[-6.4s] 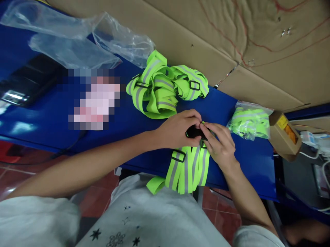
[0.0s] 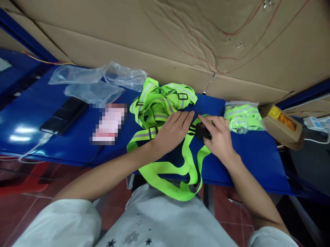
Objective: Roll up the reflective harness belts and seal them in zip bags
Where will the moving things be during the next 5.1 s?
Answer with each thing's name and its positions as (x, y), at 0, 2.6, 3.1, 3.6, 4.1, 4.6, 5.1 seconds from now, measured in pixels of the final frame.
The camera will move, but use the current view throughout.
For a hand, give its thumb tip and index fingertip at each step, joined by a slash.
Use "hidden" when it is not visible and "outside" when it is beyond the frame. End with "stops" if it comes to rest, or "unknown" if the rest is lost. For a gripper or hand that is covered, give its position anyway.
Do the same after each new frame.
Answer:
neon green reflective harness belt: (178, 161) (182, 137) (205, 136) (221, 141) (191, 150) (180, 141) (180, 140)
left hand: (184, 124)/(192, 112) (207, 123)/(198, 117) (222, 149)/(231, 136) (213, 211)/(213, 185) (208, 136)/(211, 131) (190, 111)/(195, 110) (188, 116)/(199, 119)
right hand: (207, 133)/(198, 116) (203, 134)/(200, 84) (219, 129)/(214, 111) (231, 132)/(234, 105) (197, 112)/(191, 102) (198, 107)/(192, 81) (189, 114)/(182, 102)

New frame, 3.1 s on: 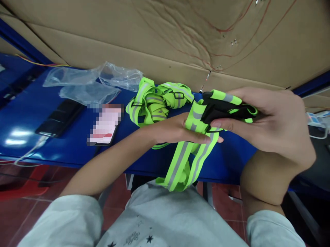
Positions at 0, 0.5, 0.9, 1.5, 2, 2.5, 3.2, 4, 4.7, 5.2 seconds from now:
neon green reflective harness belt: (199, 134) (213, 138) (187, 149) (176, 140) (175, 139) (176, 131) (182, 131) (178, 118) (164, 104) (147, 91)
left hand: (216, 146)/(226, 134) (204, 209)/(207, 183) (204, 134)/(207, 129) (185, 109)/(191, 109) (182, 114)/(194, 117) (170, 117)/(174, 105) (185, 127)/(187, 112) (183, 108)/(186, 103) (153, 84)/(167, 81) (132, 76)/(146, 62)
right hand: (212, 126)/(206, 108) (223, 129)/(225, 102) (192, 110)/(186, 101) (192, 106)/(185, 79) (184, 112)/(177, 100) (177, 117)/(169, 86) (182, 115)/(183, 99) (180, 117)/(168, 105) unknown

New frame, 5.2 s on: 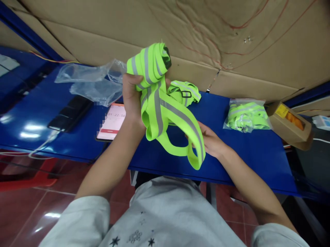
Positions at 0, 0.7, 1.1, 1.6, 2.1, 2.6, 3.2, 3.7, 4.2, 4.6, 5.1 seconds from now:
neon green reflective harness belt: (157, 89) (147, 77) (163, 83) (192, 113) (186, 106) (180, 112) (194, 120) (196, 112) (174, 100) (190, 113) (195, 128)
left hand: (143, 73)/(157, 59) (138, 69)/(147, 54) (162, 86)/(172, 76) (191, 117)/(191, 101) (191, 122)/(197, 111) (186, 102)/(190, 97) (188, 123)/(195, 117) (200, 131)/(205, 122) (175, 91)/(179, 91) (187, 124)/(187, 110) (191, 137)/(198, 111)
right hand: (189, 138)/(185, 130) (189, 133)/(186, 130) (195, 118)/(188, 118) (188, 107)/(186, 83) (189, 103)/(183, 82) (189, 120)/(177, 101) (190, 121)/(186, 103) (198, 114)/(196, 95) (183, 115)/(168, 97) (189, 109)/(184, 83) (189, 138)/(186, 115)

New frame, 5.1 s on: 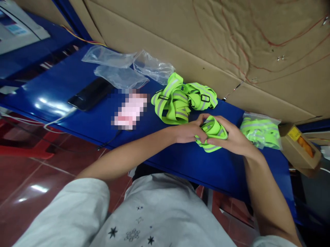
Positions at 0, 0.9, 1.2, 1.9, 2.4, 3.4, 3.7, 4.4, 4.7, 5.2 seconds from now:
neon green reflective harness belt: (212, 134) (211, 137) (222, 135) (226, 135) (216, 135) (227, 134) (221, 132) (216, 129) (215, 128) (210, 126)
clear plastic zip bag: (121, 78) (121, 78) (121, 78) (210, 97) (199, 101) (235, 90) (213, 96) (206, 96) (207, 93) (199, 92)
left hand: (208, 142)/(216, 118) (207, 117)/(214, 117) (198, 93)/(195, 90) (206, 114)/(202, 116) (213, 125)/(212, 127) (219, 121)/(210, 105) (226, 130)/(223, 118) (222, 127)/(217, 119) (222, 122)/(219, 117) (219, 120)/(219, 118)
right hand: (205, 142)/(205, 120) (200, 140)/(209, 127) (216, 135)/(222, 124) (222, 137)/(227, 118) (211, 133)/(215, 120) (224, 131)/(229, 120) (217, 129)/(228, 120) (225, 128)/(230, 125) (227, 128)/(230, 128) (224, 130)/(221, 123)

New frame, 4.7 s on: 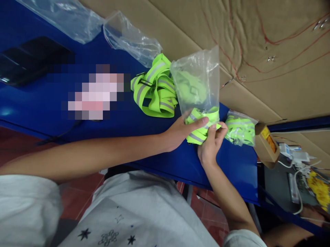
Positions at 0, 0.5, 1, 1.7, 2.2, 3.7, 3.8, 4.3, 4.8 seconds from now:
neon green reflective harness belt: (202, 125) (197, 122) (195, 122) (193, 108) (193, 104) (187, 111) (194, 113) (193, 135) (195, 145)
clear plastic zip bag: (197, 84) (189, 82) (189, 85) (182, 69) (185, 72) (184, 112) (193, 116) (194, 134) (197, 141)
left hand: (211, 119)/(207, 113) (208, 116)/(207, 114) (206, 114)/(206, 116) (202, 107)/(204, 108) (201, 107)/(202, 109) (206, 128)/(206, 141) (209, 124)/(207, 142) (214, 133)/(207, 110) (210, 127)/(211, 127)
right hand: (214, 125)/(216, 126) (210, 127)/(208, 119) (204, 122)/(207, 122) (196, 119)/(211, 109) (200, 119)/(210, 115) (170, 107)/(151, 80) (205, 123)/(204, 99) (209, 136)/(211, 124) (217, 135)/(217, 140)

